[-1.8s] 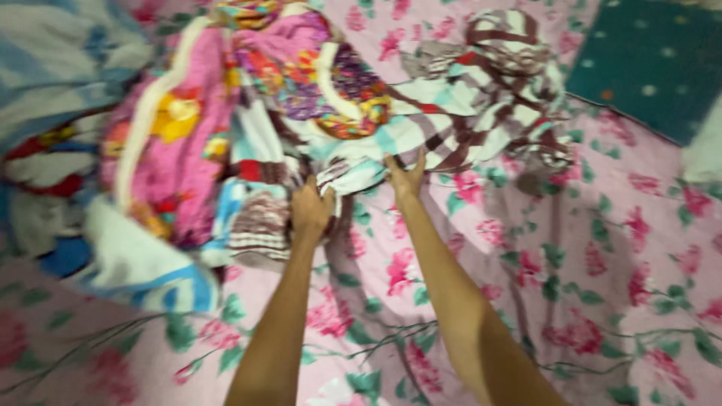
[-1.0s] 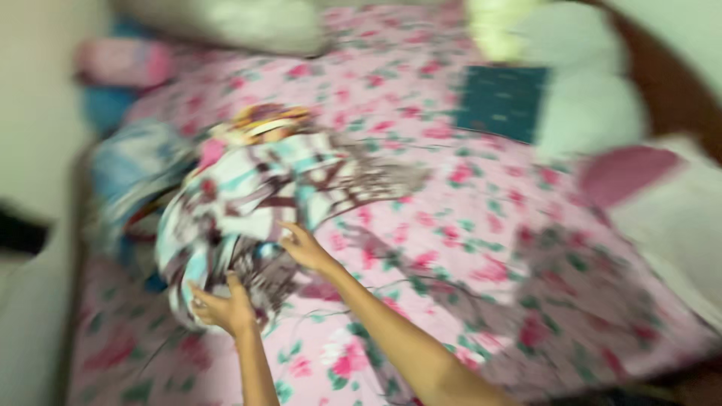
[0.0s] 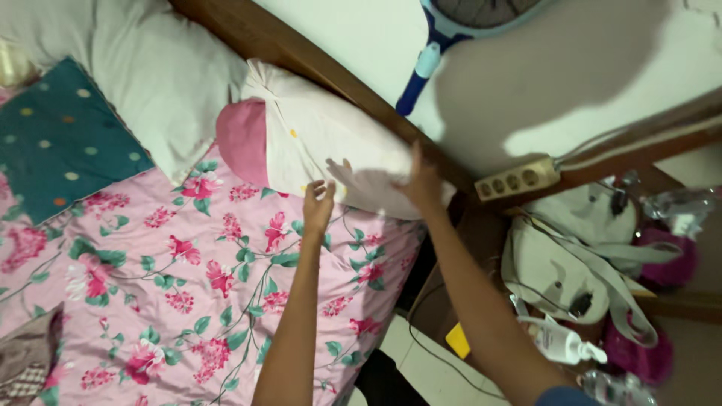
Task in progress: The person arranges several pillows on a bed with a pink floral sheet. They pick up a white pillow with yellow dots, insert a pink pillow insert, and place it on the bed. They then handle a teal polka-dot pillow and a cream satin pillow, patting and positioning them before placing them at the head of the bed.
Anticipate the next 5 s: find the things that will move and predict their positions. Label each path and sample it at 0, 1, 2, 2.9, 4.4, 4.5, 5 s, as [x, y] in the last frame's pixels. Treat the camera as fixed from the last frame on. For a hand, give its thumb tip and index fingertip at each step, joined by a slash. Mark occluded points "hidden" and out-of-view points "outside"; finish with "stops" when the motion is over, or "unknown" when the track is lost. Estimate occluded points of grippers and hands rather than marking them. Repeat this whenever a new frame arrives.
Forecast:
white pillowcase with yellow dots: [338, 147] [141, 405] outside outside outside outside outside
pink pillow insert: [243, 141] [7, 377] outside outside outside outside outside
left hand: [332, 186]/[320, 183] outside outside outside outside outside outside
right hand: [384, 180]/[415, 143] outside outside outside outside outside outside

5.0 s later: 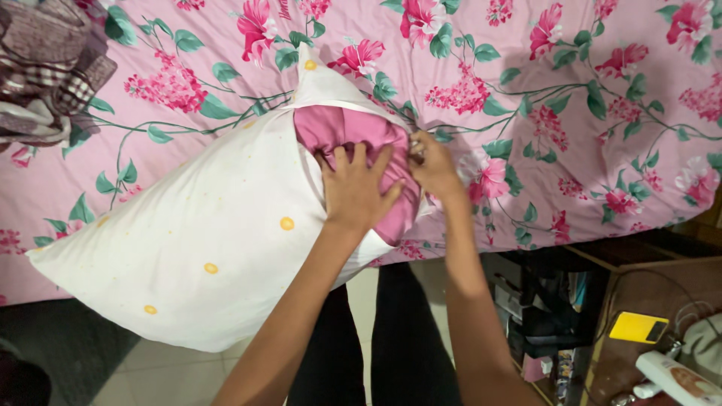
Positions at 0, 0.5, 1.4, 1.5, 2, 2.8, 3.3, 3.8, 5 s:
white pillowcase with yellow dots: [214, 226] [223, 226] [200, 237] [185, 239] outside outside [24, 271] [16, 362] [42, 319]
pink pillow insert: [361, 152] [359, 141] [328, 150] [313, 145] [205, 156] [186, 191] [239, 177] [191, 280] [153, 226]
left hand: [404, 184]/[388, 142] [383, 150]/[368, 130] [187, 218]/[135, 216] [185, 201]/[154, 204] outside [143, 283]/[145, 283] [122, 315]/[127, 305] [148, 299]/[157, 309] [166, 258]/[158, 261]
right hand: [411, 161]/[410, 144] [415, 136]/[411, 134] [347, 158]/[369, 113] [322, 167]/[346, 117] [229, 194]/[264, 143] [205, 252]/[175, 233] [192, 234]/[188, 221] [233, 285]/[208, 263] [190, 247]/[178, 234]

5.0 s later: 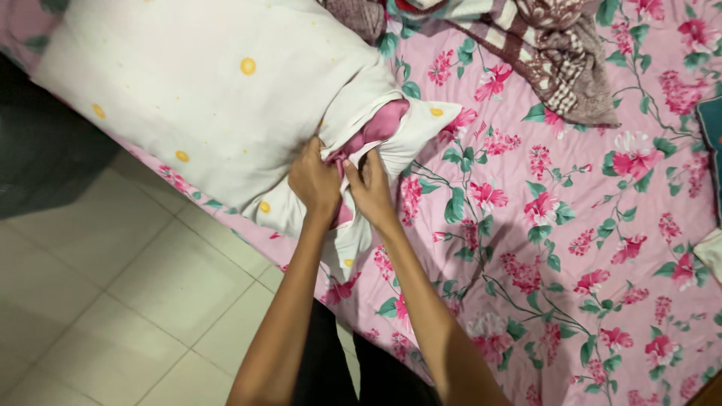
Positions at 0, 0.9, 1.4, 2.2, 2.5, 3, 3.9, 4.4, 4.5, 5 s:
white pillowcase with yellow dots: [231, 96] [266, 60] [330, 98] [316, 82] stops
pink pillow insert: [370, 135] [431, 168] [546, 238] outside outside outside outside hidden hidden hidden
teal polka-dot cushion: [713, 141] [713, 141] [713, 141] [713, 141] [713, 141] outside outside [481, 185] [463, 196] [490, 280]
left hand: [330, 153]/[324, 149] [404, 145]/[409, 134] [507, 250]/[510, 232] outside outside outside [685, 251]/[637, 205] [422, 226]/[358, 201] [428, 222]/[364, 202] [715, 351]/outside
right hand: [348, 164]/[352, 150] [432, 188]/[429, 180] [535, 310]/[534, 292] outside outside outside outside [510, 255]/[559, 232] [497, 239]/[531, 216] outside

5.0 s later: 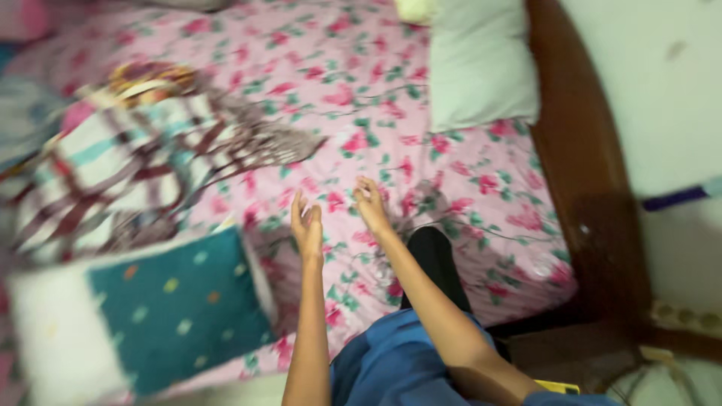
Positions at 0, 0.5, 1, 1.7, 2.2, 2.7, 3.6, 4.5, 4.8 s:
pale grey pillow: [483, 62] [483, 62] [501, 88] [364, 165] [370, 124] stops
cream satin pillow: [414, 11] [414, 11] [414, 11] [414, 11] [414, 11] [414, 11] [457, 23] [386, 64] [386, 67]
left hand: [319, 208]/[300, 193] [460, 159]/[452, 152] [457, 151]/[446, 151] [304, 203]/[304, 199] [314, 261]/[299, 253] [406, 151]/[402, 144] [432, 75]/[425, 58] [392, 94]/[391, 96] [404, 95]/[399, 88]
right hand: [358, 194]/[360, 183] [476, 183]/[475, 185] [463, 155]/[466, 155] [384, 196]/[384, 196] [382, 230]/[386, 218] [478, 160]/[481, 155] [453, 99]/[453, 96] [413, 99]/[409, 104] [411, 107]/[400, 108]

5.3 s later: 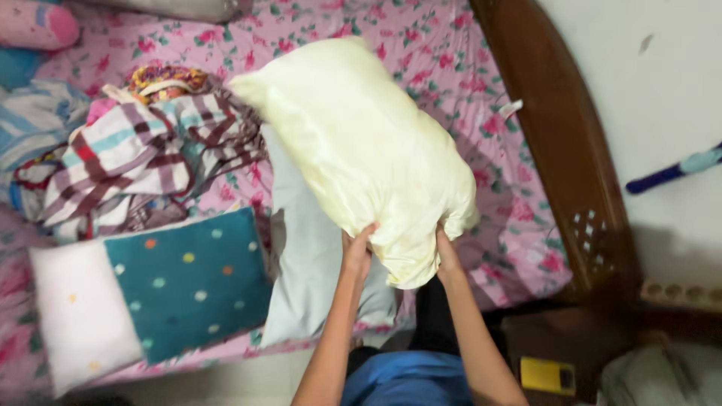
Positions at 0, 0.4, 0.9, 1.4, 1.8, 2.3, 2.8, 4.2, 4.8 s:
cream satin pillow: [361, 152] [321, 239] [329, 231] [343, 229] [342, 248] [342, 248] [342, 248] [338, 238] [346, 181]
left hand: [377, 223]/[361, 206] [344, 333]/[341, 335] [326, 212]/[314, 196] [324, 210]/[320, 191] [310, 211]/[307, 190] [338, 220]/[337, 200] [342, 242]/[350, 224] [278, 191]/[266, 182] [246, 175]/[246, 167]
right hand: [437, 221]/[431, 216] [397, 279]/[409, 267] [372, 224]/[392, 208] [362, 220]/[379, 207] [384, 251]/[397, 236] [371, 247]/[376, 232] [354, 250]/[361, 234] [408, 238]/[424, 232] [425, 243]/[440, 235]

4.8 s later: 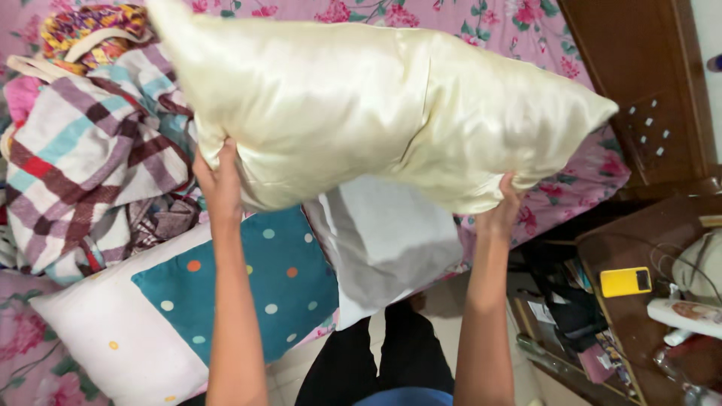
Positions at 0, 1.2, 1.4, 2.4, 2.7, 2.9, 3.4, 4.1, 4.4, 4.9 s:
cream satin pillow: [378, 113] [368, 239] [363, 231] [314, 237] [297, 238] [290, 239] [296, 243] [320, 233] [340, 230] [370, 231]
left hand: [228, 142]/[221, 128] [262, 204]/[245, 189] [352, 222]/[353, 195] [233, 259]/[212, 255] [210, 264]/[204, 263] [206, 270]/[197, 262] [205, 274]/[197, 259] [225, 259]/[214, 256] [283, 245]/[266, 217] [463, 220]/[462, 196]
right hand: [506, 175]/[519, 157] [505, 210]/[511, 193] [375, 225]/[379, 199] [332, 204]/[338, 181] [205, 318]/[190, 292] [197, 326]/[180, 312] [225, 266]/[216, 234] [439, 198]/[458, 198] [442, 225]/[460, 220] [476, 263]/[476, 243]

